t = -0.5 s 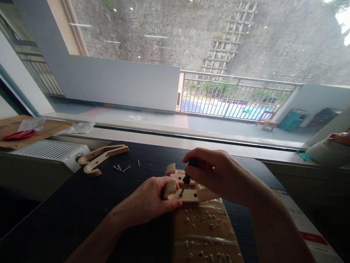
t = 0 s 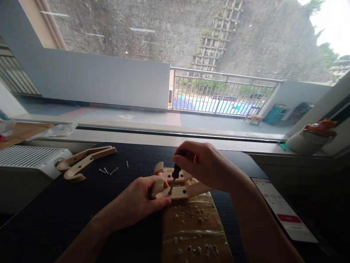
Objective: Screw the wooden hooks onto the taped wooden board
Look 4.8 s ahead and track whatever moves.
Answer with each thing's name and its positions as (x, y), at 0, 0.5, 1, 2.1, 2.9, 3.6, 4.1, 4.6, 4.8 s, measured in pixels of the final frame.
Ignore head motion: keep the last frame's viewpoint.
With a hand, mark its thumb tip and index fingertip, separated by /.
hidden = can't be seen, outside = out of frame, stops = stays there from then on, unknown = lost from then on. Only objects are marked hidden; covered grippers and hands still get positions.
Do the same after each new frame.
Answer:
black-handled screwdriver: (176, 172) (177, 171) (178, 169) (178, 170) (176, 177) (174, 177) (174, 175) (172, 175) (171, 179)
right hand: (177, 159)/(176, 161) (178, 159)/(176, 162) (177, 154)/(179, 159) (176, 158)/(183, 164) (177, 171)/(174, 168) (176, 169)/(174, 168) (174, 168)/(171, 166) (172, 167)/(170, 165) (170, 170)/(171, 171)

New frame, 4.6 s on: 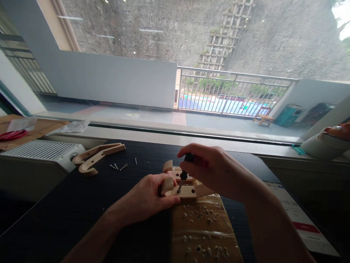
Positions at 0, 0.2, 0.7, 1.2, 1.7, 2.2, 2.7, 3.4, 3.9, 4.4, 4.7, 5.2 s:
right hand: (184, 166)/(182, 164) (183, 169)/(182, 170) (183, 172)/(181, 173) (184, 173)/(182, 171) (185, 164)/(183, 164) (189, 170)/(183, 169) (187, 167)/(184, 167) (189, 173)/(187, 171) (189, 170)/(187, 168) (189, 171)/(186, 168) (187, 167)/(189, 168) (183, 171)/(187, 172)

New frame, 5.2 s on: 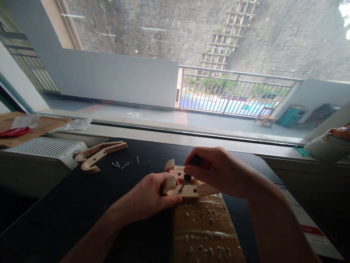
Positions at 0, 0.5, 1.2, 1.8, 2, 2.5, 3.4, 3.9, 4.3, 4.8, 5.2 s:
right hand: (186, 170)/(189, 172) (187, 169)/(189, 170) (188, 161)/(193, 166) (190, 157)/(191, 161) (190, 167)/(186, 167) (189, 165)/(189, 167) (189, 161)/(196, 168) (189, 164)/(192, 167) (191, 174)/(187, 174) (187, 169)/(184, 169) (189, 159)/(191, 163)

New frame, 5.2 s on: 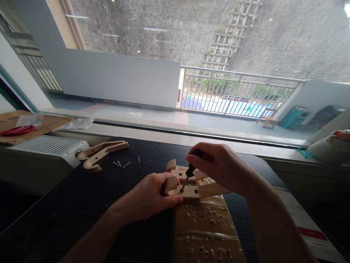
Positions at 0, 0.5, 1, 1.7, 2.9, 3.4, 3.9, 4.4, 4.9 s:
black-handled screwdriver: (190, 171) (191, 172) (190, 174) (191, 173) (184, 171) (187, 173) (203, 173) (194, 173) (187, 170)
left hand: (182, 198)/(178, 192) (182, 197)/(179, 192) (181, 197)/(178, 194) (178, 204)/(181, 192) (173, 196)/(182, 189) (176, 196)/(184, 186) (176, 197)/(178, 185) (177, 194)/(180, 185) (177, 193)/(180, 185)
right hand: (191, 159)/(193, 163) (191, 161)/(192, 164) (190, 164)/(191, 168) (189, 164)/(195, 169) (188, 173)/(190, 179) (191, 175)/(189, 174) (211, 175)/(212, 178) (200, 176)/(195, 178) (190, 172)/(196, 178)

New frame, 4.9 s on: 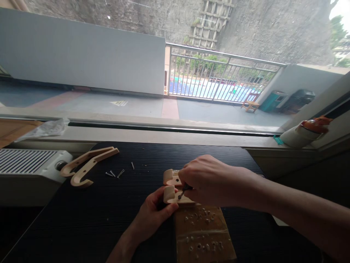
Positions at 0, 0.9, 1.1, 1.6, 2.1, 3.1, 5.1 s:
black-handled screwdriver: (185, 188) (185, 192) (184, 192) (186, 190) (185, 191) (181, 195) (184, 194)
right hand: (188, 190)/(194, 195) (192, 192)/(189, 194) (189, 191)/(191, 196) (192, 192)/(192, 194) (192, 192)/(184, 191) (182, 189)/(183, 188) (187, 195)/(182, 193)

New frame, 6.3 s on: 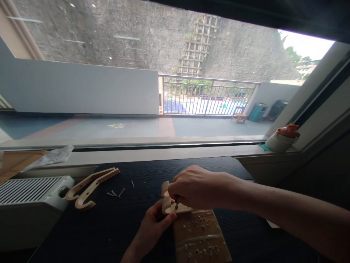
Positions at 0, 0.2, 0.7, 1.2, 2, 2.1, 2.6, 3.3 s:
right hand: (181, 198)/(180, 201) (175, 196)/(179, 195) (176, 196)/(178, 196) (177, 197)/(178, 199) (176, 195)/(180, 195) (175, 192)/(182, 192) (177, 199)/(182, 200) (178, 197)/(182, 197)

